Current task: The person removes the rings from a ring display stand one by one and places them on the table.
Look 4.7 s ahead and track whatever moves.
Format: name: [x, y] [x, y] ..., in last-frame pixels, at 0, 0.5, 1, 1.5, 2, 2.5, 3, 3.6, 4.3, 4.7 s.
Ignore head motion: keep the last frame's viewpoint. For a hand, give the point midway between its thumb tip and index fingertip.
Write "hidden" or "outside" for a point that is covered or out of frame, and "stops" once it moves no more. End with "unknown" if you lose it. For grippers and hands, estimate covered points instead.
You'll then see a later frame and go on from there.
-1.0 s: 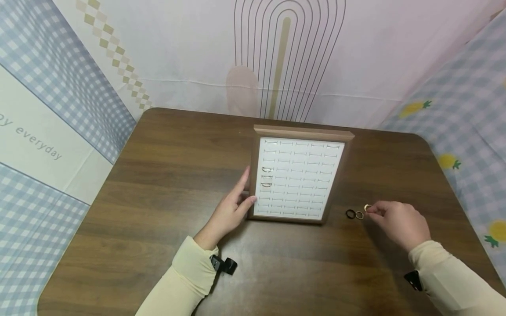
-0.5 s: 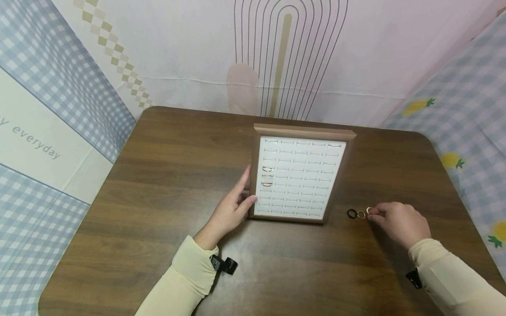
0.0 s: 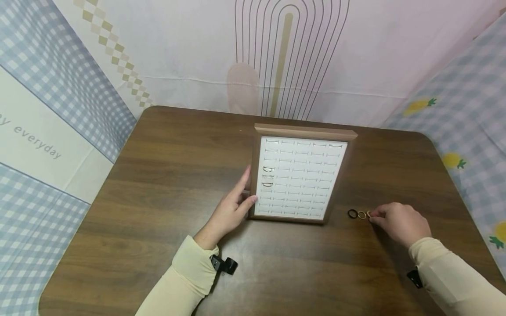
right hand: [371, 220] [369, 220] [369, 220] [369, 220] [362, 216] [347, 213] [333, 207] [315, 198] [297, 186] [284, 176]

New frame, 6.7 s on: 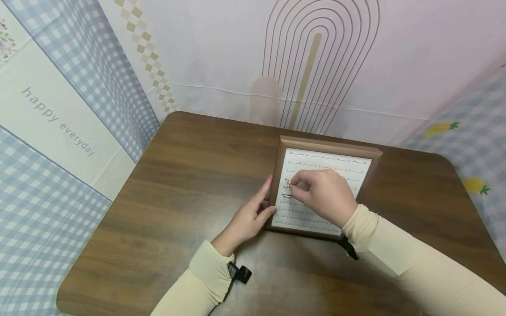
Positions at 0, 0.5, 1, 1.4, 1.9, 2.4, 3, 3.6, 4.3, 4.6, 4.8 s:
thin gold ring: [289, 182] [288, 181] [289, 182] [294, 184] [308, 188] [322, 194] [338, 199] [350, 208] [362, 218] [367, 219] [369, 218]
right hand: [293, 187] [294, 188] [296, 187] [298, 189] [310, 193] [326, 200] [340, 207] [352, 215] [364, 225] [367, 225] [370, 223]

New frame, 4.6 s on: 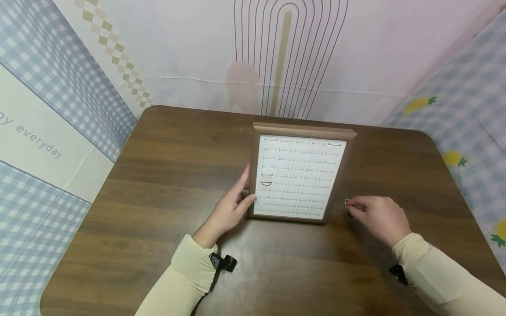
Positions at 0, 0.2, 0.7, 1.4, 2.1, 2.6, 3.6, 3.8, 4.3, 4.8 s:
right hand: [348, 207] [351, 206] [353, 203] [353, 205] [347, 197] [334, 199] [297, 188] [292, 184] [278, 180] [273, 178]

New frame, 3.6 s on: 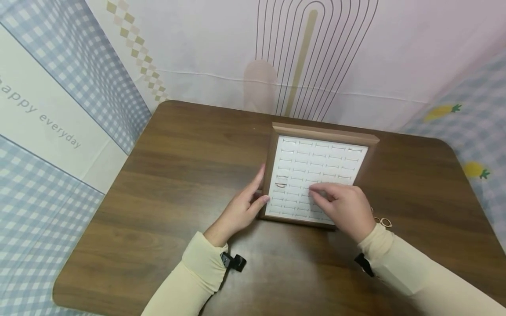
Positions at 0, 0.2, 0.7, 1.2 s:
right hand: [312, 191] [308, 187] [293, 182] [288, 180]

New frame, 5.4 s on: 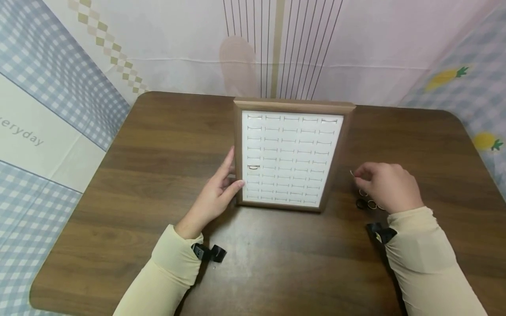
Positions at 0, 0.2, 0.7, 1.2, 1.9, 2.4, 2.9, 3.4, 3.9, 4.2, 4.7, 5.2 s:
silver ring: [353, 174] [354, 178] [356, 181] [355, 182] [356, 184] stops
right hand: [356, 178] [357, 182] [356, 185] [356, 186] [356, 189] [355, 189] [355, 184] [354, 177] [326, 173] [306, 174] [282, 175] [266, 170]

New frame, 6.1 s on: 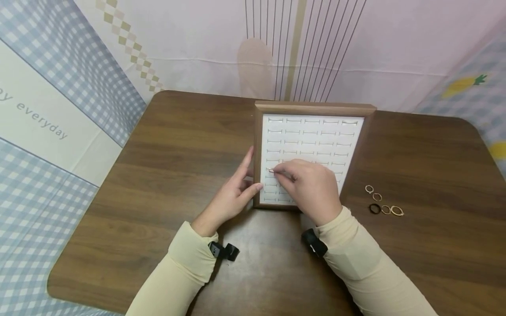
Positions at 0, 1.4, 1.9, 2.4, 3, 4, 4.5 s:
rose gold ring: [271, 170] [286, 171] [305, 169] [319, 171] [346, 170] [361, 173] [366, 177]
right hand: [276, 172] [289, 176] [305, 176] [317, 178] [343, 175] [361, 175] [366, 180]

